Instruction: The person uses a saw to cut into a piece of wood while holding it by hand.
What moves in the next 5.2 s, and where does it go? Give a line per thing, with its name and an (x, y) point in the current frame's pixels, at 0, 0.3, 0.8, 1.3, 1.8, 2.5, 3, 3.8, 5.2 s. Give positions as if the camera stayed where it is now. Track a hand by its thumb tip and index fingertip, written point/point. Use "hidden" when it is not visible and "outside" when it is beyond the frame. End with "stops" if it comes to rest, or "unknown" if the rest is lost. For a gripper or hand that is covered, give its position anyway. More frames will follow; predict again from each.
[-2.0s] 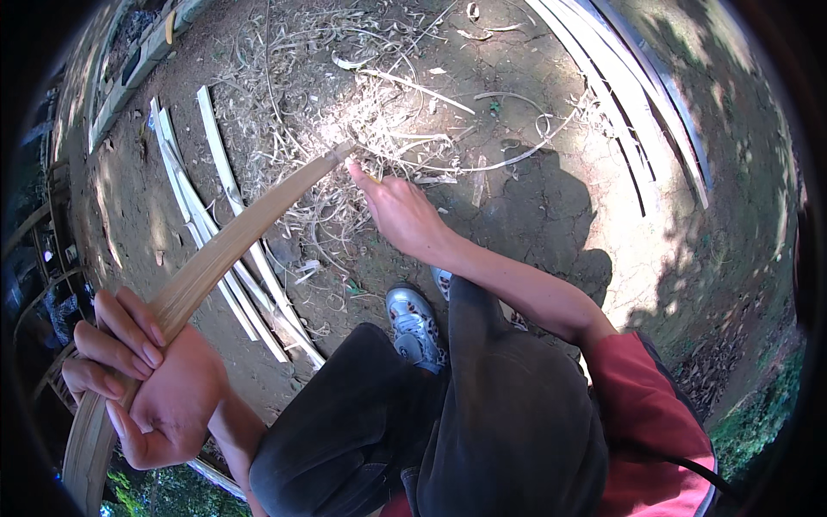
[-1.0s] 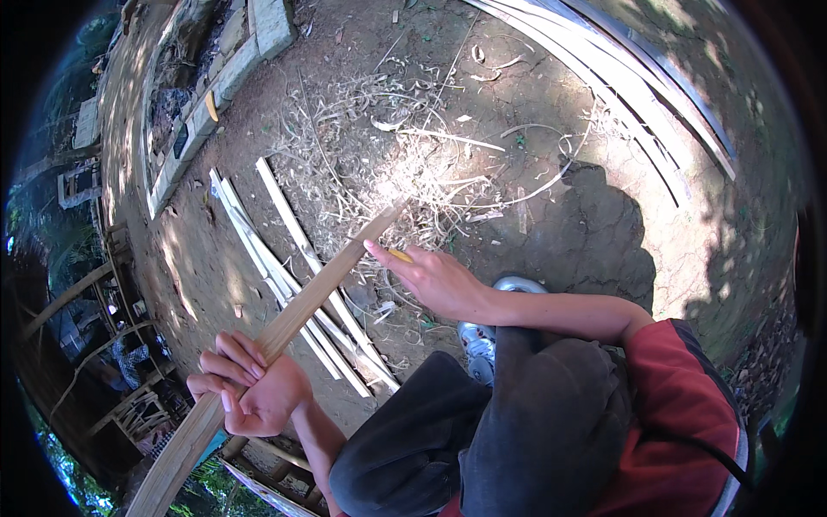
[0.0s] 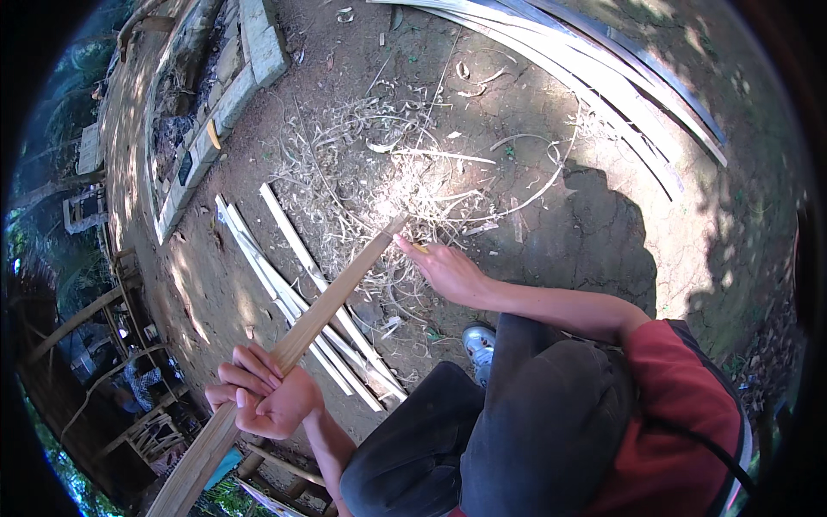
yellow-handled knife: (408, 242) (418, 230) (391, 258) (393, 257) (394, 258) (392, 261) (410, 237) (407, 231) (399, 246)
left hand: (232, 390)/(240, 396) (244, 392)/(250, 397) (233, 389)/(242, 393) (233, 386)/(247, 395) (240, 389)/(256, 405) (233, 381)/(247, 394) (229, 376)/(245, 392) (227, 378)/(246, 393) (221, 377)/(239, 394)
right hand: (427, 263)/(394, 234) (440, 253)/(409, 225) (412, 281)/(388, 251) (409, 282)/(382, 250) (414, 280)/(387, 248) (417, 275)/(388, 245) (420, 261)/(397, 232) (421, 257)/(399, 229) (419, 264)/(395, 235)

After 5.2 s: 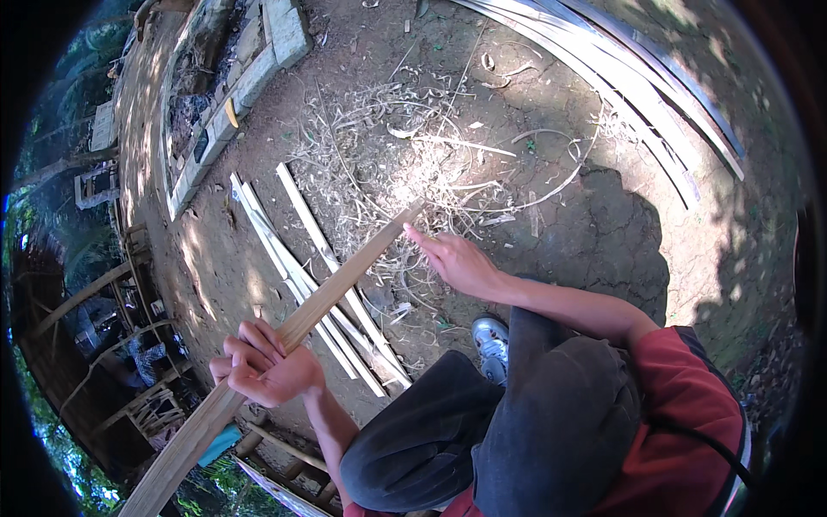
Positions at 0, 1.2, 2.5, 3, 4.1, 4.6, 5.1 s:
long tan bamboo strip: (301, 323) (306, 317) (300, 326) (299, 328) (242, 394) (246, 392) (255, 384)
yellow-handled knife: (416, 231) (431, 222) (412, 239) (407, 240) (419, 224) (421, 230) (413, 236)
left hand: (229, 352)/(246, 370) (236, 353)/(252, 369) (235, 356)/(251, 372) (232, 357)/(251, 372) (255, 344)/(259, 359) (258, 343)/(264, 357) (261, 346)/(265, 358)

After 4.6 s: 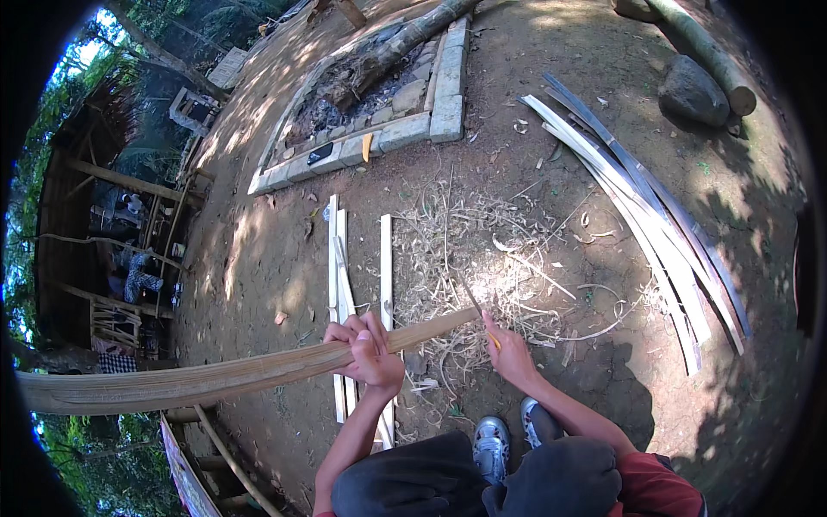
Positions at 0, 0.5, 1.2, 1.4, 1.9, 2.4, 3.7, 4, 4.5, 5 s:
long tan bamboo strip: (317, 359) (326, 359) (391, 338) (393, 340) (396, 343) (394, 342) (388, 331) (392, 325) (377, 330) (378, 328)
left hand: (362, 327)/(353, 342) (358, 332)/(348, 345) (343, 328)/(338, 344) (344, 329)/(339, 345) (343, 334)/(341, 351) (341, 332)/(339, 349) (332, 324)/(334, 349) (333, 315)/(337, 342) (305, 308)/(324, 320) (312, 299)/(322, 313)

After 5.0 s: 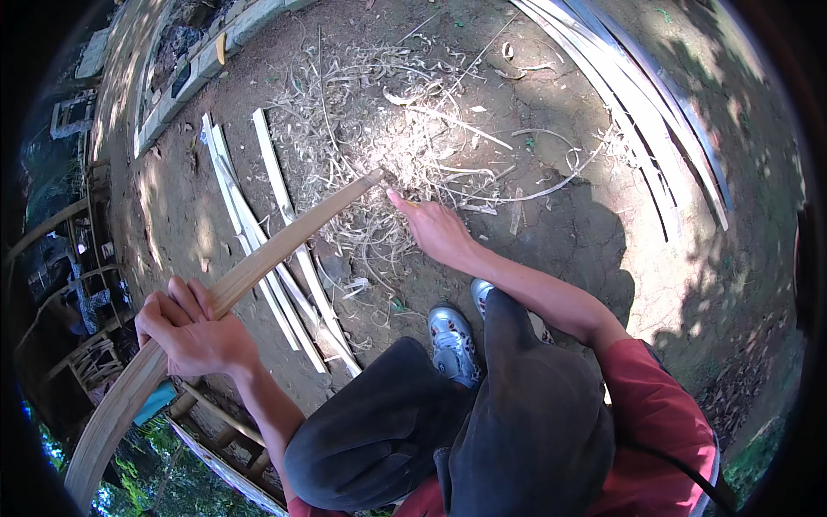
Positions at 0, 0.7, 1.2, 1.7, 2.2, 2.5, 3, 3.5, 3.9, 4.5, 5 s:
long tan bamboo strip: (234, 286) (227, 289) (225, 287) (227, 288) (223, 288) (224, 287) (225, 285) (227, 287) (226, 286) (220, 292) (210, 288)
yellow-handled knife: (398, 194) (365, 196) (379, 178) (368, 192) (380, 182) (386, 180) (390, 180) (376, 185) (397, 181) (380, 193) (387, 174)
left hand: (145, 300)/(161, 310) (149, 302)/(158, 307) (143, 305)/(157, 317) (143, 299)/(163, 328) (143, 298)/(161, 326) (140, 299)/(157, 318) (141, 298)/(158, 322) (148, 298)/(164, 324) (152, 296)/(163, 318) (154, 294)/(163, 322) (157, 288)/(165, 314)
right hand: (409, 218)/(386, 188) (400, 215)/(361, 188) (398, 201)/(368, 175) (390, 215)/(367, 185) (396, 206)/(370, 176) (402, 203)/(371, 174) (410, 207)/(379, 175) (409, 206)/(380, 173) (420, 213)/(395, 178) (405, 221)/(374, 188) (400, 199)/(392, 164)

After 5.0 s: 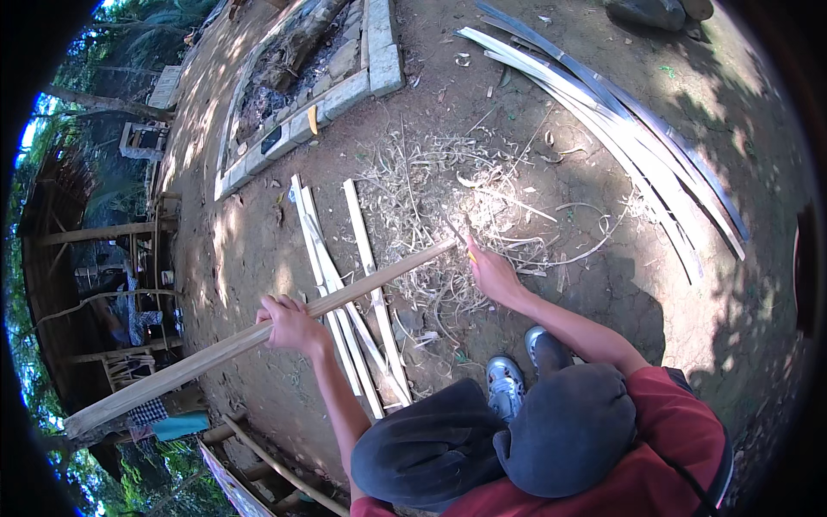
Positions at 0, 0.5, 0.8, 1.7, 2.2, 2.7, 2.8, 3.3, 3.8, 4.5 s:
long tan bamboo strip: (320, 306) (340, 312) (344, 306) (337, 299) stops
yellow-handled knife: (464, 244) (442, 264) (455, 252) (452, 261) (452, 250) (458, 256) (455, 253) (439, 265) (446, 262) (463, 256)
left hand: (271, 297)/(276, 317) (279, 303)/(286, 328) (283, 297)/(291, 323) (264, 288)/(279, 316) (262, 287)/(277, 312) (269, 286)/(281, 312) (269, 285)/(280, 310) (255, 294)/(273, 318) (253, 287)/(273, 311) (256, 285)/(278, 312)
right hand: (473, 265)/(467, 237) (462, 282)/(435, 258) (471, 271)/(448, 247) (469, 275)/(450, 248) (463, 277)/(448, 250) (477, 278)/(451, 249) (473, 277)/(450, 247) (459, 288)/(432, 258) (465, 285)/(443, 255) (474, 280)/(450, 252)

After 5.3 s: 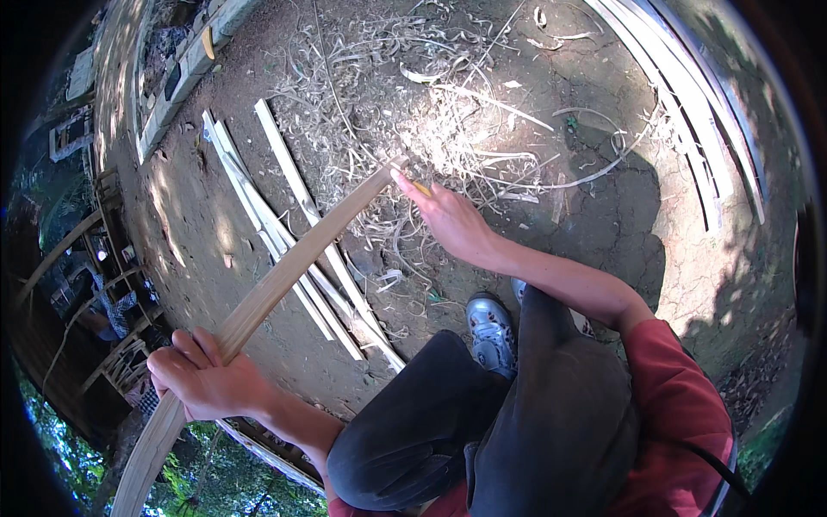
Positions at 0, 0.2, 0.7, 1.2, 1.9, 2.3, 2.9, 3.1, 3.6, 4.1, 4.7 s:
long tan bamboo strip: (249, 315) (246, 317) (245, 319) (258, 275) (256, 284) (257, 276) (251, 273) (248, 270) (252, 270) (248, 277) (249, 304)
yellow-handled knife: (408, 180) (412, 177) (423, 181) (416, 175) (421, 180) (419, 171) (408, 171) (428, 176) (429, 175) (435, 178) (420, 175)
left hand: (146, 347)/(177, 380) (146, 344)/(174, 377) (149, 343)/(176, 379) (156, 356)/(148, 343) (172, 343)/(159, 350) (180, 334)/(152, 325) (177, 333)/(155, 322) (173, 322)/(154, 314) (168, 320)/(151, 311) (164, 327)/(147, 325) (161, 324)/(172, 344)
right hand: (432, 205)/(398, 168) (434, 206)/(402, 177) (437, 198)/(412, 167) (439, 200)/(437, 171) (442, 207)/(411, 172) (441, 196)/(412, 165) (433, 204)/(411, 167) (445, 201)/(426, 168) (448, 204)/(426, 168) (451, 206)/(426, 171) (441, 191)/(428, 160)

